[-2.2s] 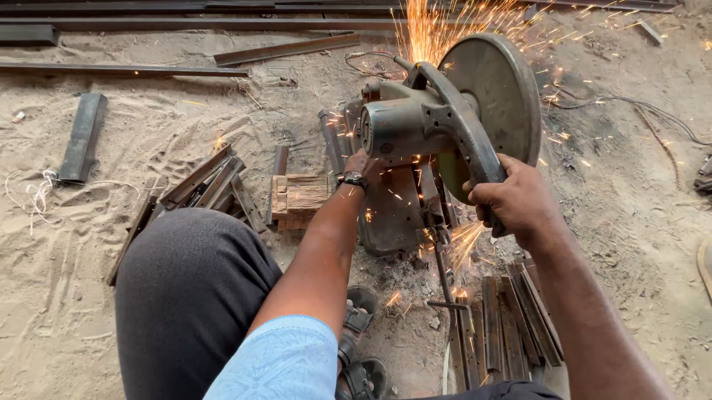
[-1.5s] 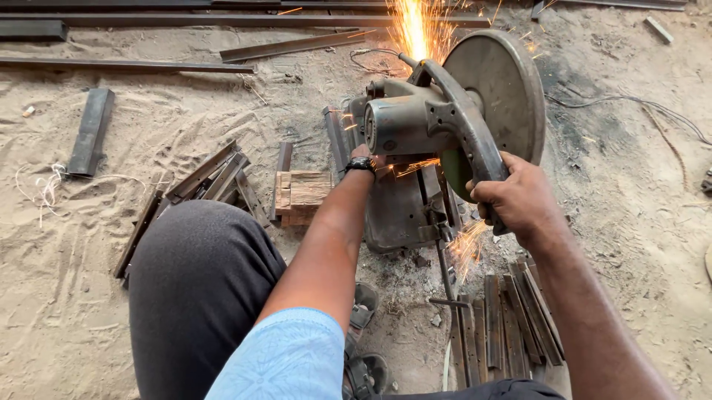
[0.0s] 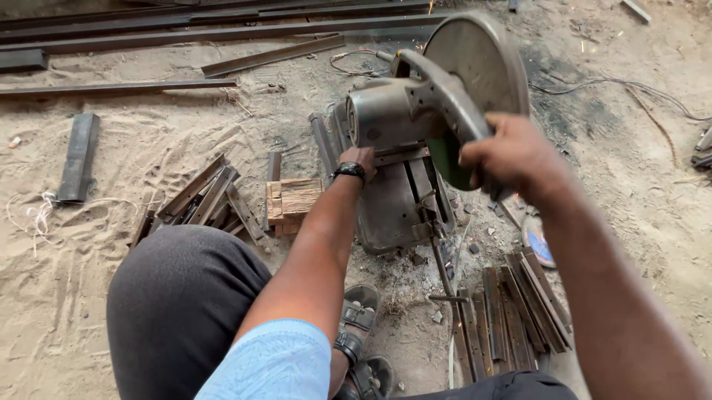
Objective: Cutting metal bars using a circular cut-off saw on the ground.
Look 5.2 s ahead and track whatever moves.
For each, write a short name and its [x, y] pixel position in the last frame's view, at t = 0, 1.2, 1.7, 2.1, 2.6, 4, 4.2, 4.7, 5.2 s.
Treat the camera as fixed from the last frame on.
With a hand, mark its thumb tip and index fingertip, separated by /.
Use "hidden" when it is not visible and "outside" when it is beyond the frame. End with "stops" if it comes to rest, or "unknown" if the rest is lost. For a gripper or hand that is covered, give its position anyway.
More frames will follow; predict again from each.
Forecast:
circular cut-off saw: [434, 109] [422, 139] [427, 138] [434, 68] [440, 67] [429, 116] [430, 119] [426, 121] [420, 122]
short angle iron bar: [389, 158] hidden hidden [384, 170] [409, 172] [392, 167] stops
left hand: [373, 170]/[368, 158] [367, 165]/[362, 162] [371, 165]/[363, 159] [371, 179]/[358, 167] [399, 185]/[399, 184] [395, 168]/[394, 176] stops
right hand: [465, 157]/[464, 143] [446, 225]/[446, 198] [448, 229]/[446, 208] [482, 32]/[509, 3] outside/[473, 1] [465, 189]/[462, 176] [467, 200]/[463, 186] [463, 207]/[459, 189] [456, 208]/[455, 190]

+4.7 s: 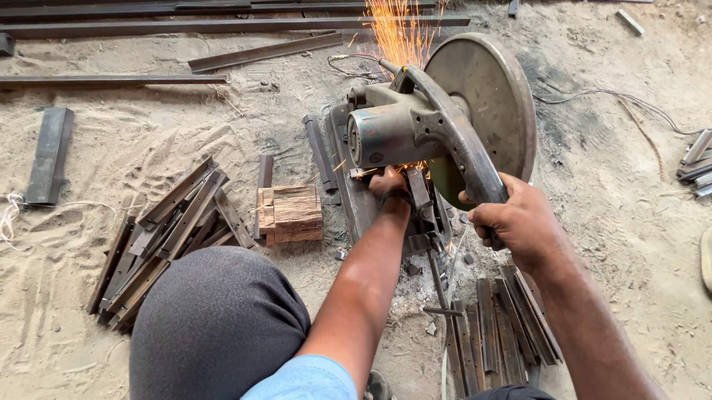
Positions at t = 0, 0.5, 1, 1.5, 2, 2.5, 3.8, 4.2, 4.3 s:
right hand: [471, 216]/[467, 197] [464, 216]/[462, 198] [457, 207]/[457, 198] [461, 201]/[464, 199] [463, 202]/[466, 204] [458, 213]/[459, 208] [455, 213]/[453, 205] [455, 219]/[460, 217] [455, 219]/[462, 220]

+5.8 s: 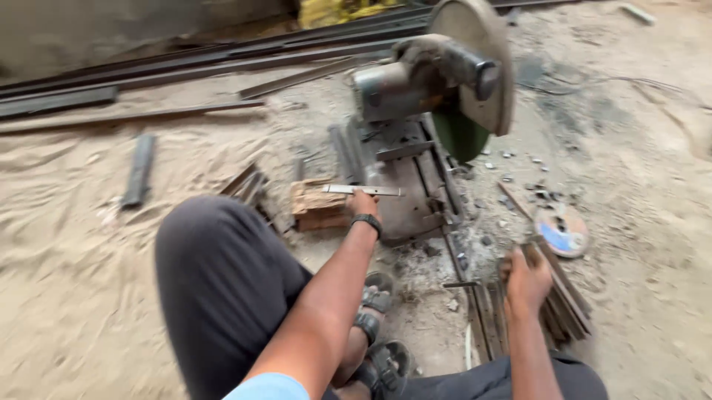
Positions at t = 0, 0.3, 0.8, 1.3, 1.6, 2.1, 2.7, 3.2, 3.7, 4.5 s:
short angle iron bar: [363, 190] [306, 190] hidden hidden hidden hidden hidden hidden hidden [257, 199]
short angle iron bar: hidden hidden hidden hidden [500, 267] [509, 244] [496, 229] [485, 229] [475, 224] [383, 159]
left hand: [354, 187]/[362, 189] [304, 190]/[303, 192] [318, 90]/[312, 79] [426, 196]/[414, 184] [428, 208]/[417, 201] [428, 224]/[423, 210] [419, 210]/[417, 195] [419, 206]/[418, 190] [433, 230]/[434, 216] [379, 168]/[384, 156]
right hand: [517, 249]/[520, 246] [499, 271]/[502, 274] [514, 247]/[514, 248] [504, 276]/[512, 276] [505, 279]/[514, 278] [502, 252]/[518, 251] [481, 218]/[486, 216] [484, 225]/[488, 215] [480, 227]/[468, 200] [495, 116]/[520, 98]

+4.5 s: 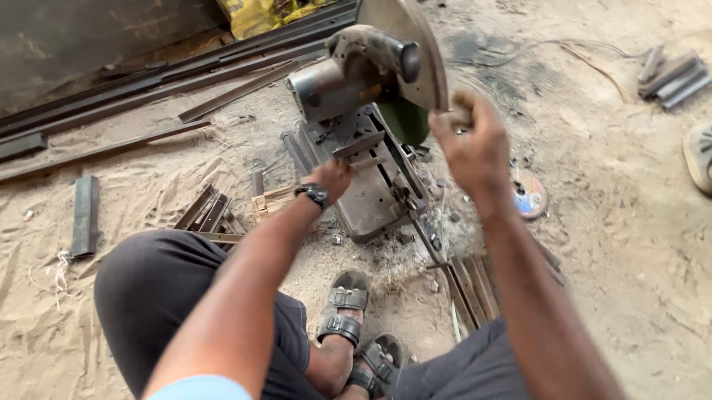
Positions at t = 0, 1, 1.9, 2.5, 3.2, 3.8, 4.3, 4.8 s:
circular cut-off saw: [367, 83] [368, 102] [367, 106] [366, 109] stops
short angle iron bar: [343, 170] [359, 161] [353, 169] [349, 170] hidden hidden hidden hidden
left hand: [339, 180]/[343, 167] [364, 165]/[361, 161] [369, 168]/[365, 167] [367, 179]/[365, 176] [367, 173]/[365, 169] [364, 171]/[364, 168] [364, 174]/[363, 170] [374, 173]/[373, 169]
right hand: [434, 117]/[456, 94] [391, 145]/[390, 138] [392, 155]/[390, 147] [392, 164]/[389, 154] [394, 164]/[392, 156] [384, 159]/[382, 149] [389, 165]/[385, 155] [394, 168]/[389, 156]

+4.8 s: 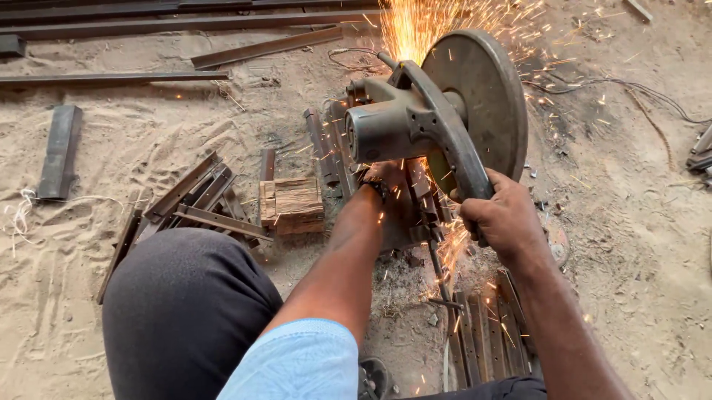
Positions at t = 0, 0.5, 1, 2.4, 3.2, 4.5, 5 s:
circular cut-off saw: [431, 122] [432, 115] [423, 86] [420, 92] [423, 106] [429, 121] [423, 128]
short angle iron bar: hidden hidden [377, 188] [391, 170] [383, 165] hidden hidden
left hand: [400, 173]/[399, 168] [395, 181]/[394, 172] [371, 209]/[369, 205] [389, 170]/[389, 163] [387, 155]/[390, 145] [434, 141]/[436, 121] [427, 147]/[430, 130]
right hand: [464, 209]/[459, 190] [466, 194]/[467, 170] [459, 67]/[468, 76] [454, 86]/[464, 86] [455, 162]/[463, 148] [458, 206]/[457, 192] [451, 211]/[450, 196]

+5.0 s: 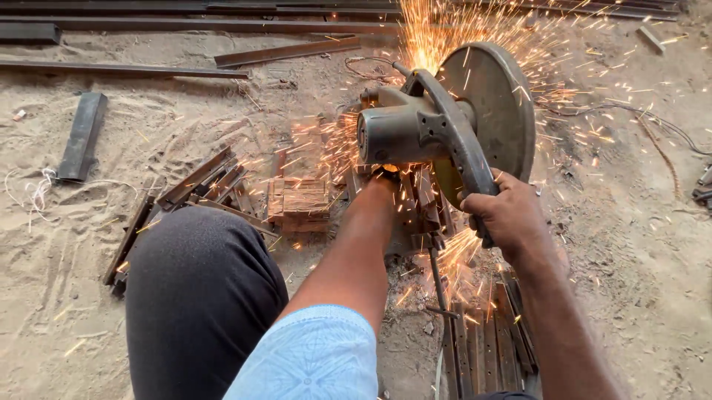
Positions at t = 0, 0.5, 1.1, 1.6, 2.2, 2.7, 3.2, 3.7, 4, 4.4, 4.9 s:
circular cut-off saw: [442, 129] [444, 131] [445, 130] [446, 129] [501, 58] [531, 111] [559, 161] [582, 201] stops
short angle iron bar: hidden hidden hidden hidden [403, 159] [392, 171] [382, 182] hidden hidden hidden hidden
left hand: [444, 148]/[449, 132] [439, 147]/[438, 126] [440, 148]/[438, 124] [439, 147]/[436, 127] [407, 161]/[416, 146] [401, 175]/[402, 171] [388, 187]/[391, 182] [265, 117]/[261, 109] [390, 167]/[379, 139] [453, 96]/[434, 85] [494, 128]/[490, 89]
right hand: [467, 203]/[467, 189] [465, 209]/[466, 188] [464, 211]/[460, 192] [464, 214]/[464, 187] [528, 34]/[527, 42] unknown

